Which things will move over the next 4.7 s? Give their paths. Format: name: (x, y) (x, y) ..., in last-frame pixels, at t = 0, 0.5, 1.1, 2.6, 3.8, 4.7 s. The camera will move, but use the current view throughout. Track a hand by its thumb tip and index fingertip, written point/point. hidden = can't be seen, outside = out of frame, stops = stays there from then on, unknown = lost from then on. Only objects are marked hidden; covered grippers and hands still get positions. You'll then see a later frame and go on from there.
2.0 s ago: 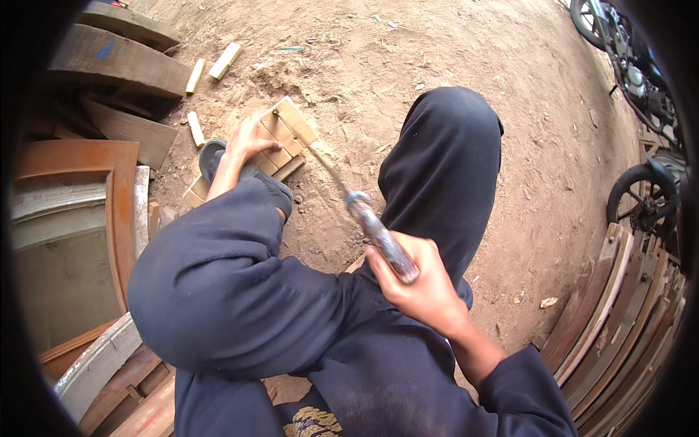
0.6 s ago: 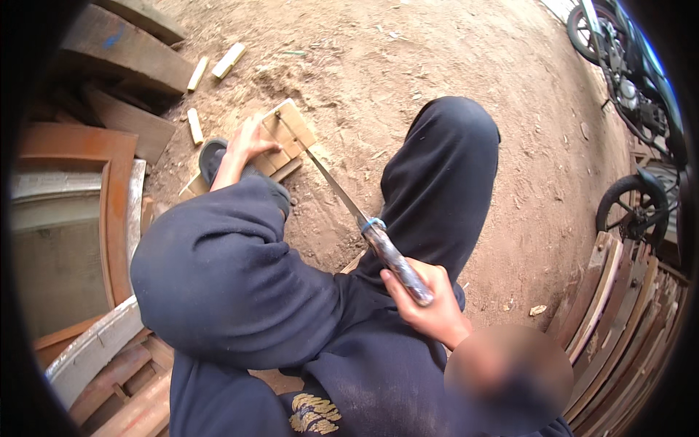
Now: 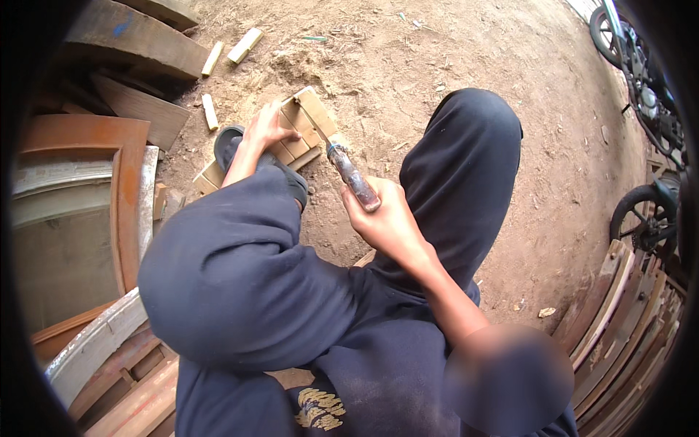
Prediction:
hand saw with worn handle and blue band: (335, 152) (364, 194) (325, 142) (330, 145) (337, 140) (365, 199)
right hand: (356, 206)/(371, 218) (371, 232)/(385, 246) (337, 192)/(356, 206) (341, 197)/(355, 209) (351, 187)/(367, 201) (370, 240)/(382, 253)

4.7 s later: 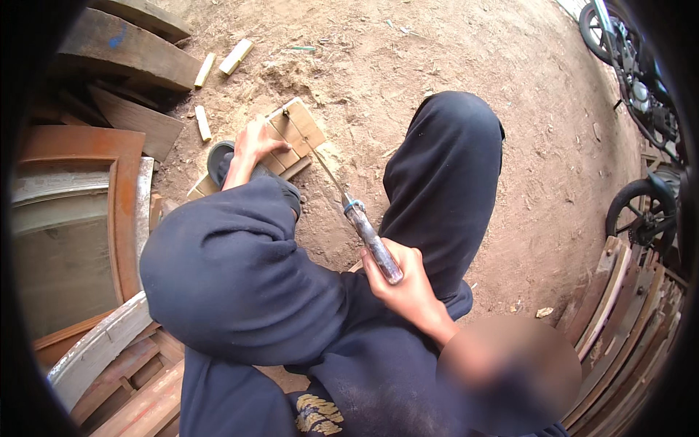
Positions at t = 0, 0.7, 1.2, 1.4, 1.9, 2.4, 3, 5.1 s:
hand saw with worn handle and blue band: (352, 205) (322, 163) (348, 191) (309, 141) (323, 168) (357, 204) (312, 152) (333, 183)
right hand: (358, 246)/(370, 258) (338, 208)/(353, 220) (348, 229)/(364, 243) (305, 181)/(331, 191) (322, 214)/(339, 199) (353, 250)/(376, 263) (310, 192)/(335, 206) (329, 228)/(354, 242)

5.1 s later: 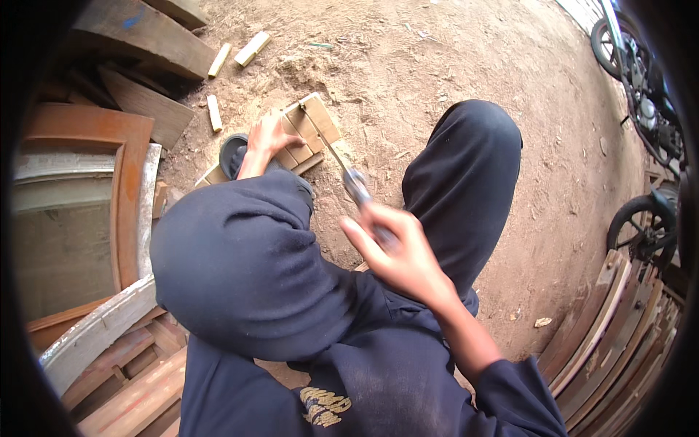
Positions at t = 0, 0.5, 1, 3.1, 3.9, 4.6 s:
hand saw with worn handle and blue band: (353, 179) (356, 188) (329, 141) (334, 165) (338, 165) (323, 150)
right hand: (346, 225)/(370, 240) (351, 237)/(373, 255) (316, 169)/(330, 181) (323, 202)/(345, 215) (332, 205)/(353, 218) (310, 183)/(323, 193)

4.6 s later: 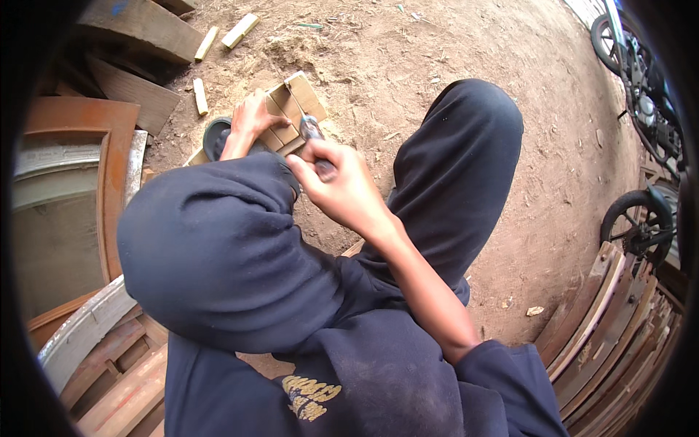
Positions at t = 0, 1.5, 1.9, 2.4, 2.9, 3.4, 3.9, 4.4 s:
hand saw with worn handle and blue band: (309, 126) (350, 162) (341, 154) (317, 114) (347, 152) (343, 145) (318, 119) (340, 134)
left hand: (286, 120)/(260, 98) (290, 122)/(269, 95) (284, 122)/(263, 97) (283, 119)/(265, 98) (295, 118)/(277, 95) (288, 120)/(271, 97) (284, 121)/(265, 95) (293, 120)/(278, 100)
right hand: (294, 159)/(309, 170) (341, 209)/(365, 227) (328, 192)/(355, 211) (299, 144)/(313, 153) (329, 200)/(354, 217) (326, 188)/(350, 206) (304, 160)/(319, 169) (319, 170)/(344, 187)

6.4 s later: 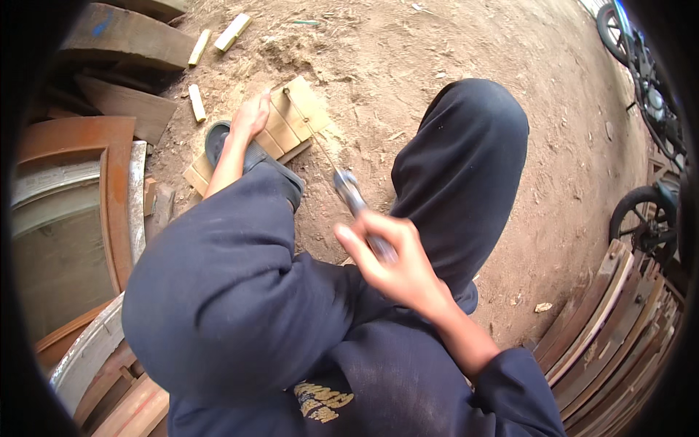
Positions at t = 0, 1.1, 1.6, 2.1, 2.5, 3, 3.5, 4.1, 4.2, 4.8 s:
hand saw with worn handle and blue band: (344, 180) (344, 175) (359, 197) (349, 196) (350, 191) (330, 159) (322, 154) (349, 197) (340, 190) (331, 187)
left hand: (265, 91)/(261, 100) (269, 90)/(267, 95) (275, 89)/(272, 95) (280, 88)/(274, 94) (280, 88)/(274, 94) (284, 91)/(271, 94) (286, 92)/(272, 98) (286, 95)/(269, 108) stops
right hand: (329, 221)/(345, 236) (336, 223)/(351, 239) (364, 258)/(378, 265) (356, 242)/(365, 255) (354, 240)/(362, 250) (341, 203)/(346, 212) (333, 182)/(338, 192) (360, 251)/(366, 266) (348, 233)/(357, 248) (340, 233)/(347, 246)

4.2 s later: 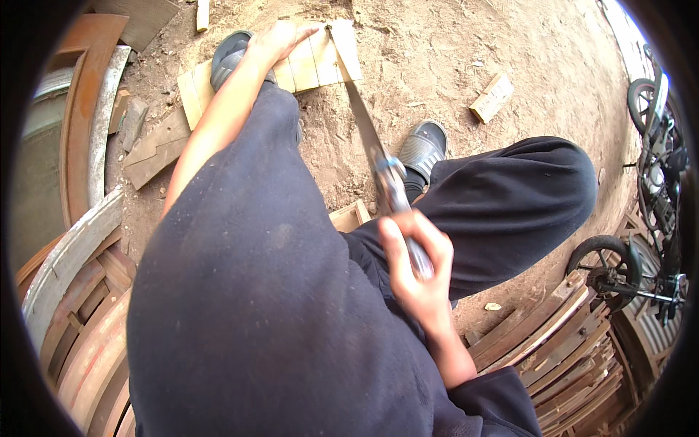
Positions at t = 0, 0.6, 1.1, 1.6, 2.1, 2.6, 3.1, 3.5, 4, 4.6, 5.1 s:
hand saw with worn handle and blue band: (382, 160) (374, 153) (376, 146) (366, 91) (362, 94) (367, 126) (386, 160) (375, 137) (351, 91) (386, 139) (374, 93)
right hand: (380, 213)/(384, 231) (372, 211)/(374, 227) (378, 196)/(383, 221) (354, 144)/(360, 166) (363, 132)/(366, 148) (371, 181)/(376, 197) (383, 214)/(386, 228) (376, 183)/(382, 203) (357, 146)/(365, 168) (378, 181)/(383, 198) (365, 147)/(371, 168)

